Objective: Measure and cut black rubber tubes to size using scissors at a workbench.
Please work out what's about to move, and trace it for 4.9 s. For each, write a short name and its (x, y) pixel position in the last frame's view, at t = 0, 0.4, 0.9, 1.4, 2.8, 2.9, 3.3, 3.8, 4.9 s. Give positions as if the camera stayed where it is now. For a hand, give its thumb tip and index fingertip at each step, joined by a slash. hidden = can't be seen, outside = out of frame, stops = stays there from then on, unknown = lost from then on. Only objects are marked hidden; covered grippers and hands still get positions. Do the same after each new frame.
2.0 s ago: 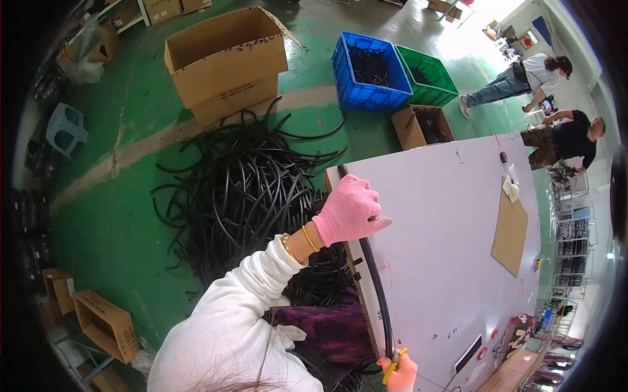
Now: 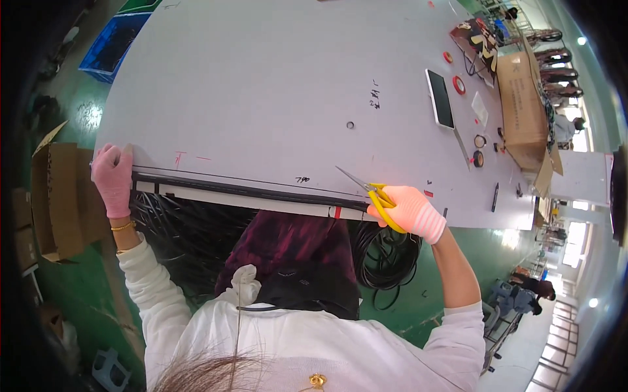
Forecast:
yellow-handled scissors: (374, 193) (365, 193) (360, 190) (355, 187) (359, 274) (359, 274) (359, 276) (362, 281) (356, 269)
black rubber tube: (245, 191) (246, 192) (242, 190) (244, 190) (291, 241) (291, 242) (288, 242) hidden hidden
black rubber tube: hidden hidden hidden hidden hidden hidden hidden (407, 250) (354, 247)
left hand: (125, 146)/(114, 164) (125, 148)/(113, 166) (138, 145)/(133, 149) (351, 211)/(347, 198) (376, 248)/(371, 243) (376, 247)/(370, 242) (374, 246)/(370, 240) (376, 262)/(396, 254) (335, 285)/(346, 258)
right hand: (372, 208)/(379, 207) (371, 205)/(381, 200) (371, 201)/(381, 199) (365, 200)/(375, 199) (345, 290)/(340, 278) (347, 286)/(338, 279) (349, 280)/(341, 285) (352, 291)/(346, 299) (322, 259)/(333, 245)

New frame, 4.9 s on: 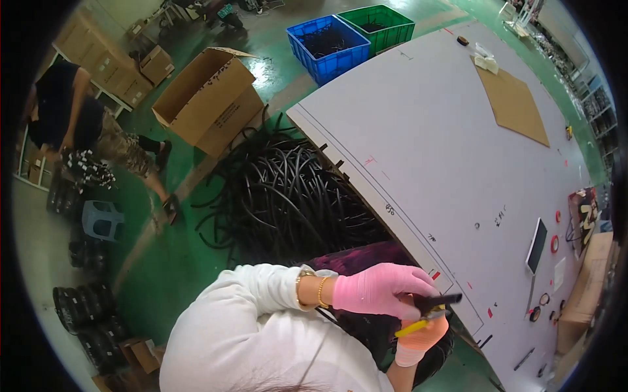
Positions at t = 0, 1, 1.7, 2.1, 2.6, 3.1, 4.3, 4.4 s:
yellow-handled scissors: (420, 322) (419, 309) (384, 303) (385, 306) (388, 309) (384, 304) stops
black rubber tube: (438, 300) (427, 227) (386, 264) (400, 275) (405, 284) (401, 281) (396, 277) (395, 275)
left hand: (412, 314)/(434, 299) (409, 205)/(425, 209) (399, 244)/(389, 246) (431, 241)/(409, 252) (439, 255)/(417, 262) (436, 256)/(414, 262) (425, 237)/(405, 252) (422, 233)/(404, 248)
right hand: (404, 299)/(420, 295) (407, 303)/(414, 298) (380, 309)/(391, 310) (377, 316)/(388, 318) (383, 316)/(391, 319) (377, 315)/(388, 316) stops

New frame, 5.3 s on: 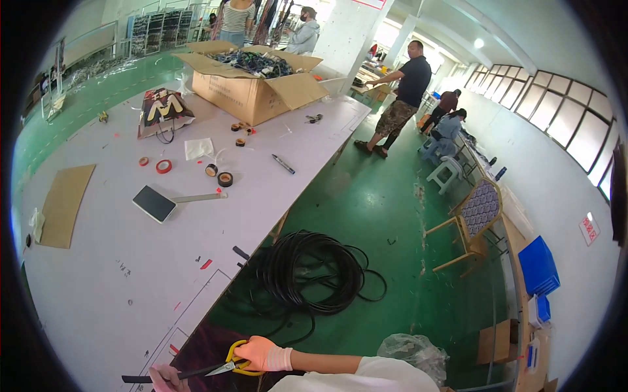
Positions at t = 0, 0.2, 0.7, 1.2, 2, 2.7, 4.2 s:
yellow-handled scissors: (231, 365) (229, 364) (229, 364) (229, 364) (232, 358) (426, 227) (231, 335)
black rubber tube: (191, 373) (192, 372) (191, 371) (191, 371) (193, 372) (325, 333) (156, 378)
left hand: (148, 365)/(165, 374) (149, 367)/(160, 374) (150, 367)/(159, 377) (154, 372)/(158, 377) (141, 374)/(154, 382) unknown
right hand: (242, 367)/(240, 356) (242, 366)/(239, 355) (241, 367)/(238, 354) (242, 367)/(238, 354) (242, 358)/(240, 348) (414, 215)/(407, 231) (227, 352)/(210, 333)

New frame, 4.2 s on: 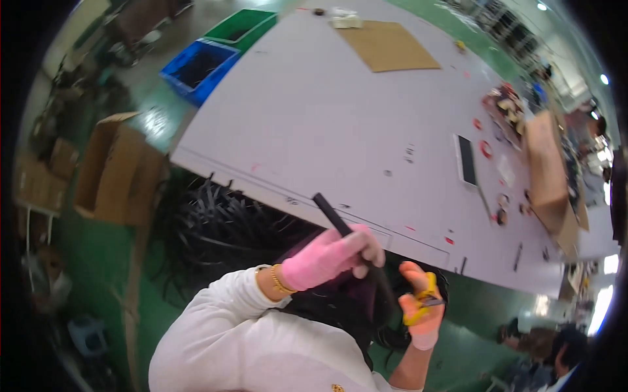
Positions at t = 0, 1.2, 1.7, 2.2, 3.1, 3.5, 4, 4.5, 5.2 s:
yellow-handled scissors: (424, 301) (283, 190) (264, 175) (268, 174) (374, 262) (403, 237) (395, 232) (388, 228) (392, 231)
black rubber tube: (358, 245) (255, 185) (241, 175) (244, 175) (285, 220) (305, 214) (303, 215) (295, 202) (309, 207)
left hand: (365, 237)/(360, 254) (251, 166)/(241, 169) (227, 149)/(219, 161) (229, 149)/(222, 161) (207, 151)/(193, 159) (203, 148)/(189, 157) (199, 146)/(186, 156) (349, 232)/(350, 220) (380, 241)/(378, 231)
right hand: (403, 300)/(411, 277) (278, 199)/(288, 193) (261, 185)/(261, 178) (266, 184)/(265, 177) (357, 262)/(357, 255) (399, 247)/(402, 244) (394, 246)/(407, 239) stops

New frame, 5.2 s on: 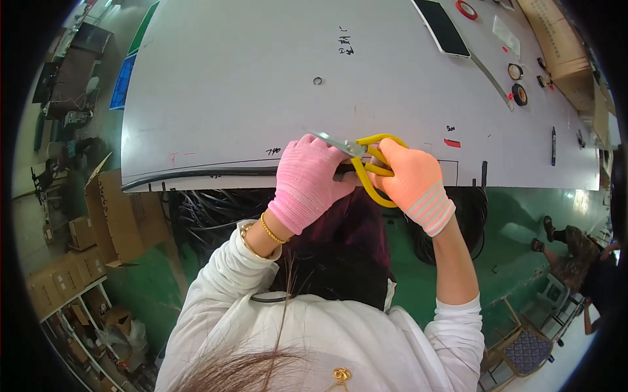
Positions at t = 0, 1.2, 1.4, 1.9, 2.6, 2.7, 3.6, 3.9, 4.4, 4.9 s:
yellow-handled scissors: (359, 154) (365, 237) (366, 240) (400, 231) (315, 202) (311, 186) (287, 169) (288, 167) (275, 178) (404, 183)
black rubber tube: (235, 171) (236, 196) (227, 198) hidden hidden hidden hidden hidden hidden hidden
black rubber tube: hidden hidden (412, 192) (376, 212) (185, 172) (177, 170) (201, 165) (202, 165) (194, 174) (235, 182)
left hand: (347, 173)/(340, 160) (353, 195)/(358, 177) (351, 210)/(383, 197) (318, 228)/(354, 202) (133, 181)/(141, 172) (122, 181)/(129, 171) (154, 154)/(155, 169) (153, 154)/(154, 168) (149, 163)/(147, 171) (145, 166)/(138, 179)
right hand: (374, 170)/(386, 160) (349, 243)/(347, 254) (344, 250)/(348, 262) (389, 229)/(392, 214) (317, 202)/(288, 184) (314, 188)/(280, 169) (282, 175)/(270, 157) (284, 175)/(273, 156) (277, 183)/(265, 167) (389, 197)/(395, 193)

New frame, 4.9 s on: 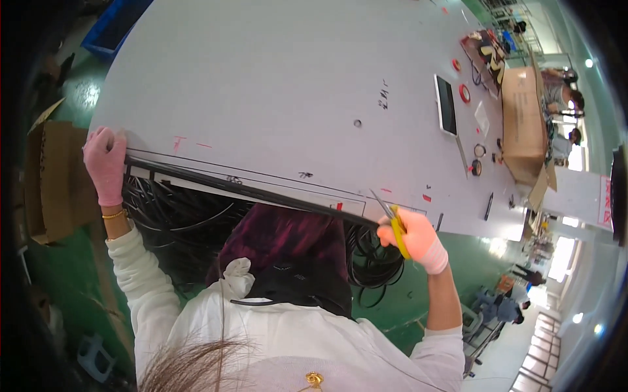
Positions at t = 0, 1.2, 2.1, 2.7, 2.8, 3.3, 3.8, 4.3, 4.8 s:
yellow-handled scissors: (394, 222) (360, 196) (388, 202) (358, 276) (354, 274) (350, 272) (359, 280) (411, 288) (405, 257)
black rubber tube: (250, 192) (261, 185) (258, 198) (288, 219) (288, 220) (280, 226) hidden hidden hidden
long coiled black rubber tube: hidden hidden hidden hidden hidden hidden (393, 242) (392, 260) (403, 228)
left hand: (119, 134)/(107, 148) (253, 170)/(252, 154) (349, 219)/(348, 208) (364, 239)/(359, 232) (365, 241)/(360, 235) (365, 245)/(361, 238) (366, 249)/(378, 236) (383, 263)/(390, 253) (206, 239)/(185, 192)
right hand: (382, 231)/(383, 228) (363, 205)/(374, 201) (385, 215)/(390, 211) (347, 293)/(338, 280) (338, 285)/(334, 277) (341, 276)/(331, 275) (348, 286)/(340, 294) (391, 276)/(388, 272) (378, 245)/(383, 231)

